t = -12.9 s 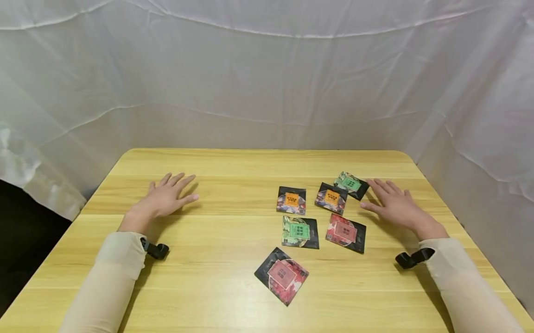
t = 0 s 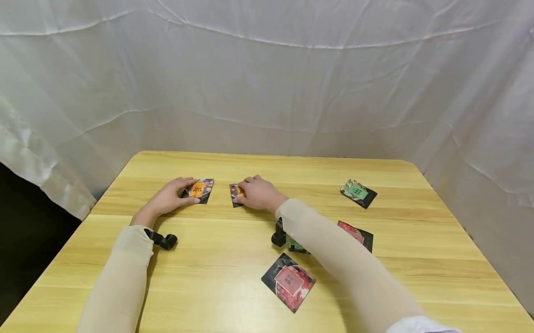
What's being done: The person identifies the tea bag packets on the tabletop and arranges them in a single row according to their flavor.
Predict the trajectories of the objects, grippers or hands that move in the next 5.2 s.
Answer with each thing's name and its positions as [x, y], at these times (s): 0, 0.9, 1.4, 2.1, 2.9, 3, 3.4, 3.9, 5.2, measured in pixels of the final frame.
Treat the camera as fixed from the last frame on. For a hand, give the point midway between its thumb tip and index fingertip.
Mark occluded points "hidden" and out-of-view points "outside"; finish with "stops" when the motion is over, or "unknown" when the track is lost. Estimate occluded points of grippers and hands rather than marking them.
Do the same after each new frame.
orange-label tea packet: [242, 194] [224, 192] stops
right hand: [238, 193] [222, 190] [219, 191] [218, 190] [225, 187] [226, 189] [244, 198] [272, 210] [305, 238]

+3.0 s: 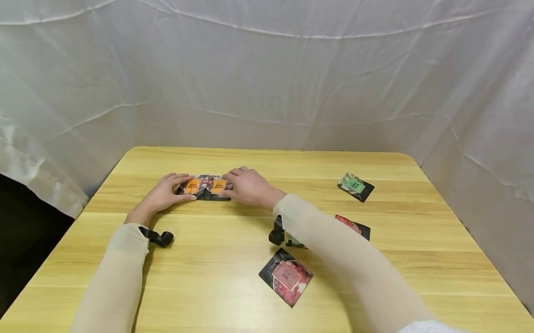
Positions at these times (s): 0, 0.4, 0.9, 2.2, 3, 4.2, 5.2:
green-label tea packet: [302, 233] [302, 233] [302, 233] [304, 233] [300, 234] [285, 215] [258, 196]
right hand: [222, 185] [241, 195] [269, 206] [302, 233] [297, 235] [278, 213] [254, 193]

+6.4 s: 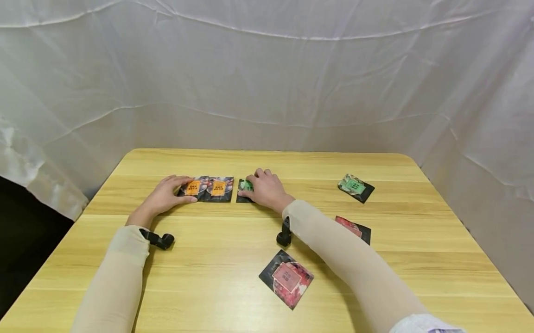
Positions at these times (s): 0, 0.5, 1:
right hand: [244, 186] [248, 183] [263, 182]

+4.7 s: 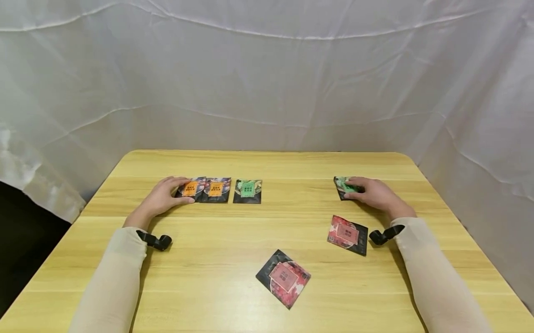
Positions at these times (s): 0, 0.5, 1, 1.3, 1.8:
green-label tea packet: [349, 189] [347, 189] [337, 190] [324, 192] [306, 192]
right hand: [346, 188] [344, 188] [332, 190] [320, 192] [301, 192]

